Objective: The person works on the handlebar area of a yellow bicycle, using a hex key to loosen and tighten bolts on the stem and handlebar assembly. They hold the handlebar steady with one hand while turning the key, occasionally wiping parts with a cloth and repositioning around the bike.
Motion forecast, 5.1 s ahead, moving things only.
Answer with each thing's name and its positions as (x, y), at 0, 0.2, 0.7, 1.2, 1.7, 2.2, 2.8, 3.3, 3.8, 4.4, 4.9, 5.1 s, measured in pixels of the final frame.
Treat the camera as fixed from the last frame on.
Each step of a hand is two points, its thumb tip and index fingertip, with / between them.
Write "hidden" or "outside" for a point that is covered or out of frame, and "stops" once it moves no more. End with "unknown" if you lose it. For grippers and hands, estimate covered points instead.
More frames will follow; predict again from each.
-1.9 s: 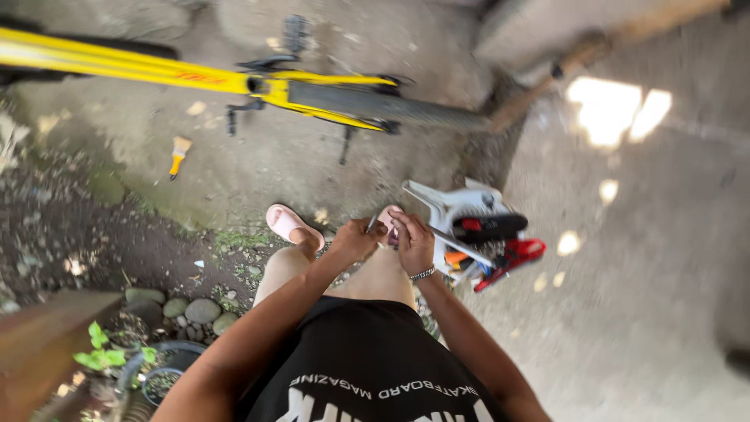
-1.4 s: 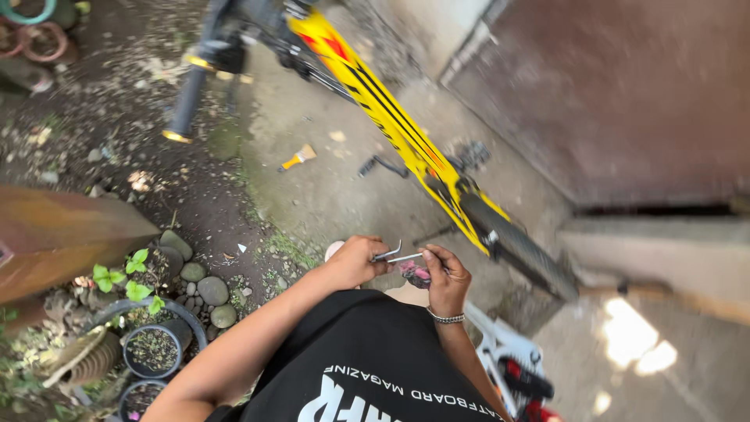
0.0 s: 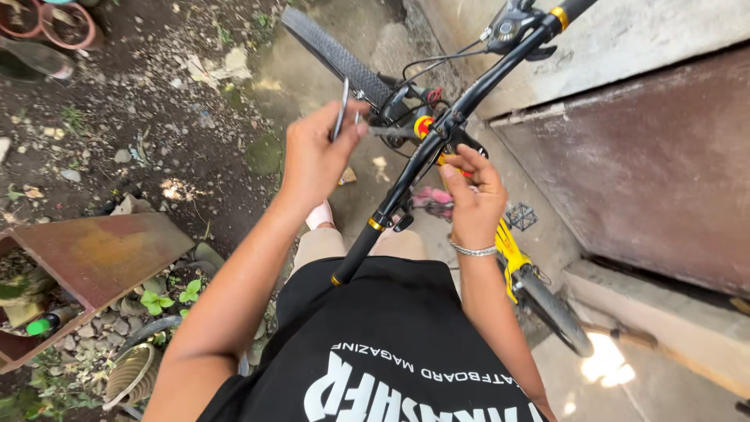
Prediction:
long silver hex key: (389, 131) (405, 117) (408, 113) (413, 111) (417, 104) (417, 98) (415, 96) (415, 95) (407, 97) (417, 104) stops
L-shaped silver hex key: (341, 111) (364, 89) (369, 82) (375, 68) (374, 73) (379, 66) (389, 59) (383, 50) (375, 73) (384, 62) stops
small pink cloth: (435, 202) (458, 217) (461, 221) (462, 222) (478, 193) (469, 159) (450, 147) (447, 146) (441, 145) (442, 164) (447, 189) (432, 207)
left hand: (363, 130)/(362, 111) (378, 106)/(380, 84) (385, 102)/(387, 80) (389, 93)/(396, 74) (390, 89)/(400, 73) (390, 79)/(392, 66) (399, 73)/(405, 49) (399, 70)/(391, 73) (388, 76)/(385, 70) (397, 76)/(385, 68) (397, 75)/(386, 48) (396, 76)/(383, 45)
right hand: (447, 171)/(459, 152) (472, 181)/(480, 168) (477, 188)/(478, 177) (477, 189)/(476, 180) (482, 155)/(479, 146) (460, 122)/(460, 110) (429, 114)/(423, 99) (430, 114)/(427, 97) (428, 117)/(426, 101) (431, 143)/(432, 109) (457, 143)/(451, 139) (434, 162)/(428, 160)

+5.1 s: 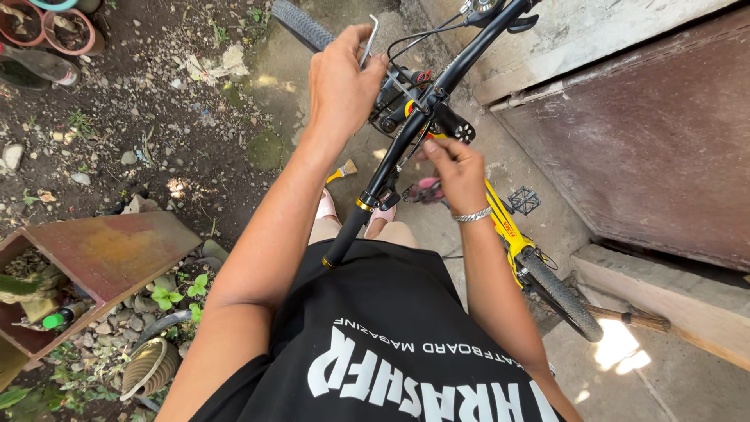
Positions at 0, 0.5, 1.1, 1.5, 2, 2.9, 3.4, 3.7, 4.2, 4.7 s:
long silver hex key: (403, 90) (399, 90) (390, 85) (390, 88) (398, 86) (396, 91) (388, 84) (389, 83) (398, 84) (399, 87)
L-shaped silver hex key: (370, 40) (358, 40) (347, 43) (348, 47) (357, 45) (367, 51) (335, 56) (337, 51) (352, 54) (360, 41)
small pink cloth: (427, 190) (415, 192) (403, 185) stops
left hand: (381, 56)/(367, 26) (378, 60)/(382, 43) (360, 50)/(357, 61) (362, 67)/(366, 64) (373, 58)/(369, 48) (378, 63)/(372, 49) (354, 63)/(357, 52) (362, 56)/(371, 56) (372, 48)/(363, 51) (373, 49)/(380, 28)
right hand: (426, 144)/(421, 143) (413, 148)/(404, 143) (396, 146)/(397, 129) (394, 144)/(395, 128) (397, 143)/(397, 129) (395, 145)/(395, 129) (396, 145)/(397, 129) stops

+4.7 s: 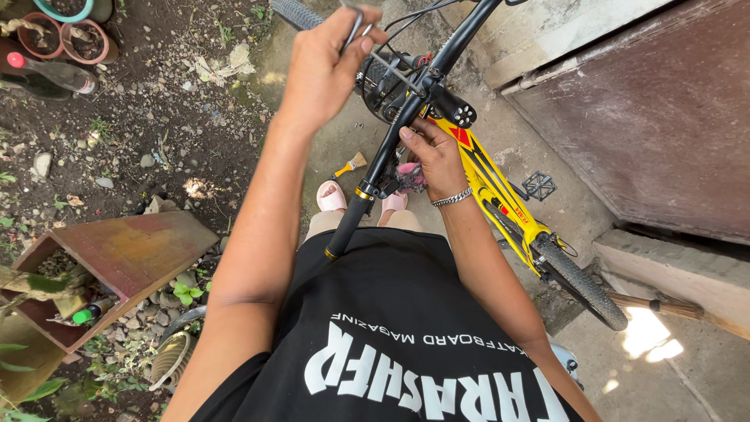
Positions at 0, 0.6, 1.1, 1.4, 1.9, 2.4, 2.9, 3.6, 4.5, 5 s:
long silver hex key: (396, 73) (397, 75) (402, 66) (412, 66) (417, 73) (408, 81) (400, 89) (412, 99) (406, 149) (410, 146)
L-shaped silver hex key: (354, 27) (352, 54) (352, 40) (376, 37) (383, 47) (365, 34) (380, 50) (391, 72) (364, 110) (370, 117)
small pink cloth: (409, 175) (412, 174) (424, 175) (436, 177) (442, 185) (424, 187) (414, 203) (418, 207) (389, 222) (389, 213)
left hand: (368, 34)/(373, 12) (365, 57)/(371, 44) (372, 46)/(379, 32) (389, 50)/(390, 40) (392, 53)/(396, 46) (387, 44)/(384, 41) (380, 72)/(384, 52) (389, 93)/(380, 88) (357, 117)/(362, 113) (363, 122)/(370, 121)
right hand: (403, 130)/(399, 118) (402, 131)/(399, 122) (415, 131)/(411, 118) (429, 131)/(424, 119) (437, 137)/(434, 119) (421, 141)/(418, 123) (428, 154)/(425, 153) (420, 157)/(422, 161) (408, 177)/(410, 191) (414, 166)/(411, 184)

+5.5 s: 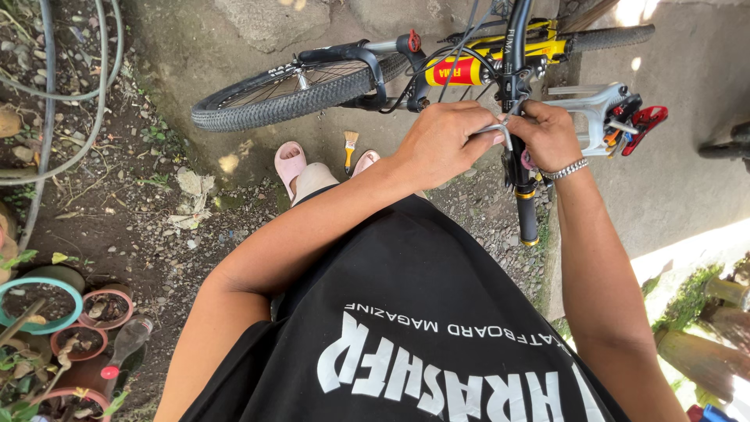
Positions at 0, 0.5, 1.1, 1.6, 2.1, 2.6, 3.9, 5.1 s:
long silver hex key: (513, 109) (508, 112) (504, 112) (503, 111) (502, 108) (500, 116) stops
L-shaped silver hex key: (492, 128) (486, 128) (486, 124) (485, 123) (493, 145) (476, 135) (451, 119) (468, 127)
left hand: (498, 140)/(493, 134) (492, 139)/(486, 132) (489, 138)/(483, 129) (488, 143)/(475, 131) (479, 143)/(483, 128) (489, 152)/(486, 126) (482, 129)/(463, 147) (488, 153)/(479, 129)
right hand: (500, 116)/(510, 123) (494, 117)/(508, 126) (499, 119)/(504, 126) (491, 118)/(498, 123) (492, 117)/(496, 123) (493, 122)/(498, 130) (493, 124)/(502, 134) (490, 122)/(495, 131)

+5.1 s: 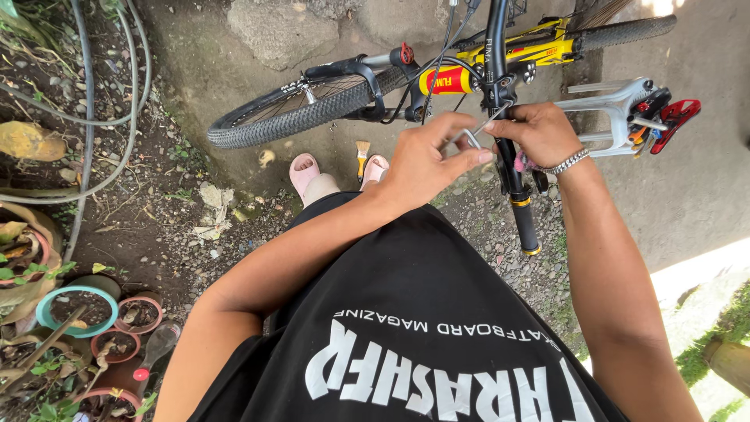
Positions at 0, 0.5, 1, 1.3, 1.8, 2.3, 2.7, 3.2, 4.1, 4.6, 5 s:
L-shaped silver hex key: (462, 134) (450, 128) (445, 123) (446, 150) (457, 132) (450, 121) (453, 140) (434, 116) (460, 158) (462, 131) (451, 155)
left hand: (482, 159)/(473, 136) (474, 147)/(445, 119) (463, 158)/(481, 138) (476, 169)/(460, 134) (463, 145)/(455, 122) (468, 153)/(485, 131) (472, 154)/(464, 133) (465, 128)/(432, 142) (447, 147)/(467, 125) (469, 141)/(467, 126) (471, 173)/(468, 126)

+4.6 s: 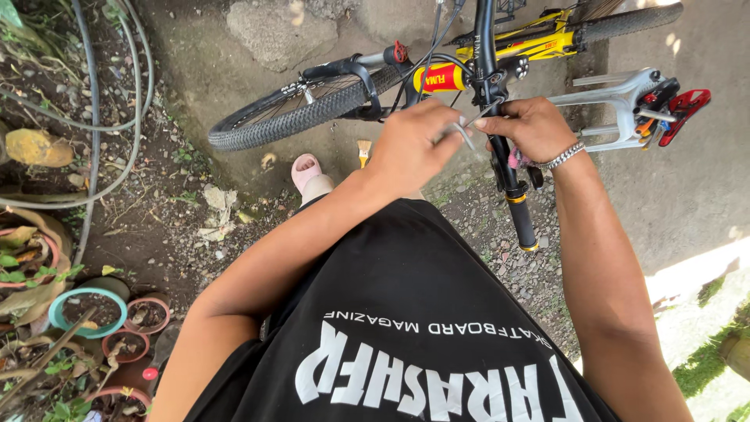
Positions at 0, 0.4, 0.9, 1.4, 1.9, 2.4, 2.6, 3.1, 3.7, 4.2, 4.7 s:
long silver hex key: (480, 115) (476, 123) (476, 116) (490, 108) (480, 118) (482, 114) (480, 115) (471, 91) (467, 88) (472, 91) (474, 88)
L-shaped silver hex key: (455, 128) (443, 152) (449, 122) (453, 137) (457, 151) (461, 158) (454, 158) (434, 118) (424, 103) (432, 97) (443, 92)
left hand: (462, 138)/(460, 123) (464, 169)/(460, 123) (455, 143)/(448, 104) (449, 159)/(475, 136) (453, 148)/(459, 130) (448, 142)/(453, 129) (446, 142)/(450, 132) (439, 111)/(436, 105) (437, 100)/(426, 101) stops

